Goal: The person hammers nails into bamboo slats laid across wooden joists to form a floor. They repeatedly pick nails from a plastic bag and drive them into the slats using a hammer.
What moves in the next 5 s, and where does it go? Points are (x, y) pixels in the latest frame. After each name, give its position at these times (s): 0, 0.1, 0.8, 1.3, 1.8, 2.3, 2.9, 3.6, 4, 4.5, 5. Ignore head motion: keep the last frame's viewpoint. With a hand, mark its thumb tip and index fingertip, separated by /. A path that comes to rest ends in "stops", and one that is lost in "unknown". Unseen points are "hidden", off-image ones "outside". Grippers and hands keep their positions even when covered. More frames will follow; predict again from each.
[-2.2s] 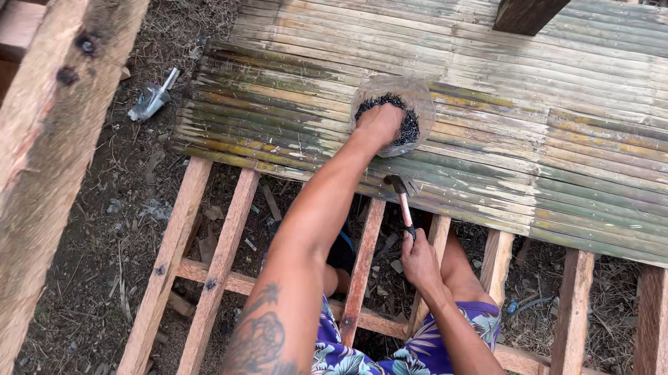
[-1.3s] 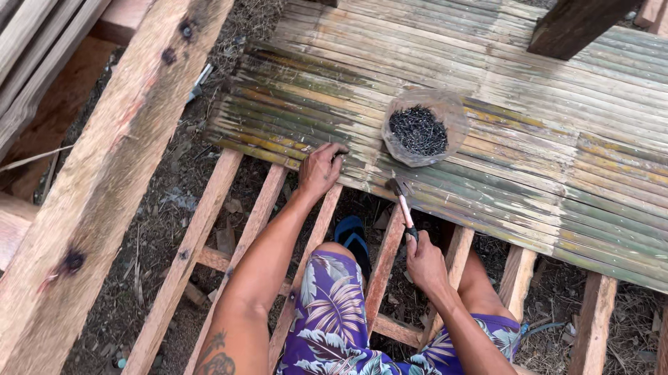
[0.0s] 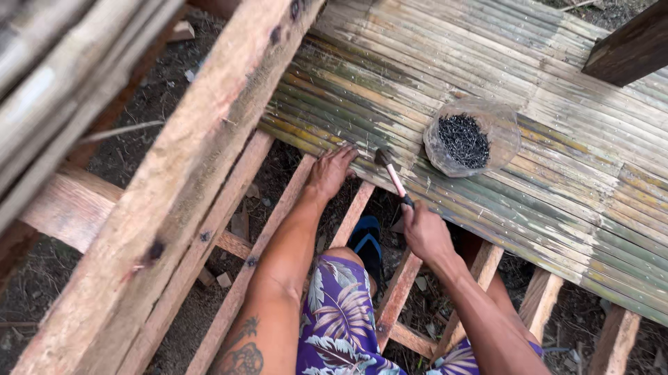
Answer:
claw hammer: (395, 178) (406, 177) (383, 193) (424, 196) (432, 208) (426, 206) (338, 161) (346, 139) (381, 168) (349, 154) (435, 196)
left hand: (350, 167)/(355, 148) (351, 168)/(355, 148) (347, 171)/(353, 146) (399, 149)/(399, 142) (462, 150)/(462, 150) (419, 142)/(426, 132) (309, 147)/(305, 134) (313, 158)/(300, 135) (313, 159)/(299, 135) (312, 161)/(302, 132) (471, 149)/(474, 144)
right hand: (404, 210)/(414, 213) (413, 215)/(419, 213) (396, 215)/(402, 212) (434, 221)/(439, 225) (441, 229)/(445, 236) (430, 231)/(434, 237) (349, 179)/(355, 177) (353, 161)/(355, 155) (360, 167)/(359, 158) (363, 178)/(373, 180) (443, 221)/(449, 224)

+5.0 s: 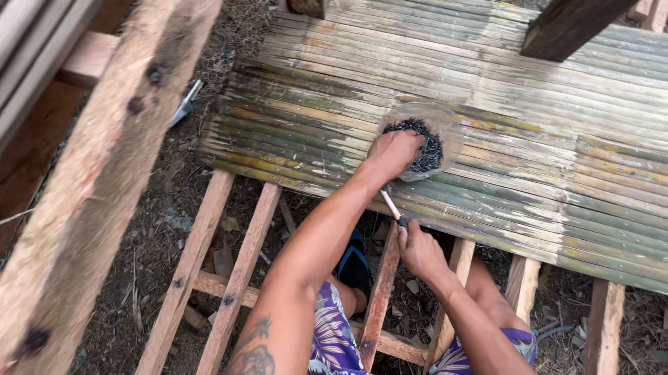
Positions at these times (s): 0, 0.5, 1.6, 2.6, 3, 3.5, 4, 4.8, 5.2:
claw hammer: (391, 205) (391, 209) hidden hidden (263, 153) (481, 145) (522, 135) (542, 116) (541, 128)
clear plastic bag of nails: (421, 142) (421, 142) (421, 142) (421, 142) (421, 142) (427, 117) (417, 140) (472, 79) (472, 79)
left hand: (415, 154)/(418, 148) (425, 142)/(428, 139) (226, 179)/(223, 175) (238, 193)/(233, 188) (237, 195)/(233, 184) (398, 127)/(408, 119) (455, 135)/(451, 129) (495, 115)/(501, 109) (500, 96)/(500, 91)
right hand: (402, 228)/(411, 230) (400, 229)/(403, 227) (254, 189)/(261, 193) (236, 170)/(243, 158) (281, 175)/(290, 174) (489, 183)/(499, 185) (521, 160)/(526, 165) (541, 141)/(543, 148) (539, 152)/(541, 159)

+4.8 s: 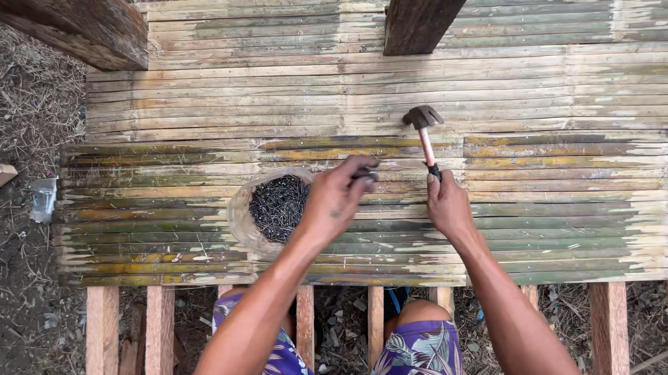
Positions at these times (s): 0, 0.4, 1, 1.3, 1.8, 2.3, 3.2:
claw hammer: (427, 145) (429, 159) (406, 157) (410, 152) (425, 171) (446, 123) (427, 148)
left hand: (360, 182)/(367, 171) (377, 132)/(376, 126) (379, 136)/(378, 129) (379, 138)/(381, 131) (370, 143)/(373, 123) (368, 139)/(368, 114) (371, 145)/(365, 112)
right hand: (430, 176)/(437, 180) (431, 189)/(437, 193) (416, 190)/(425, 190) (419, 188)/(429, 191) (422, 191)/(427, 193) (441, 173)/(444, 175) (425, 168)/(434, 169)

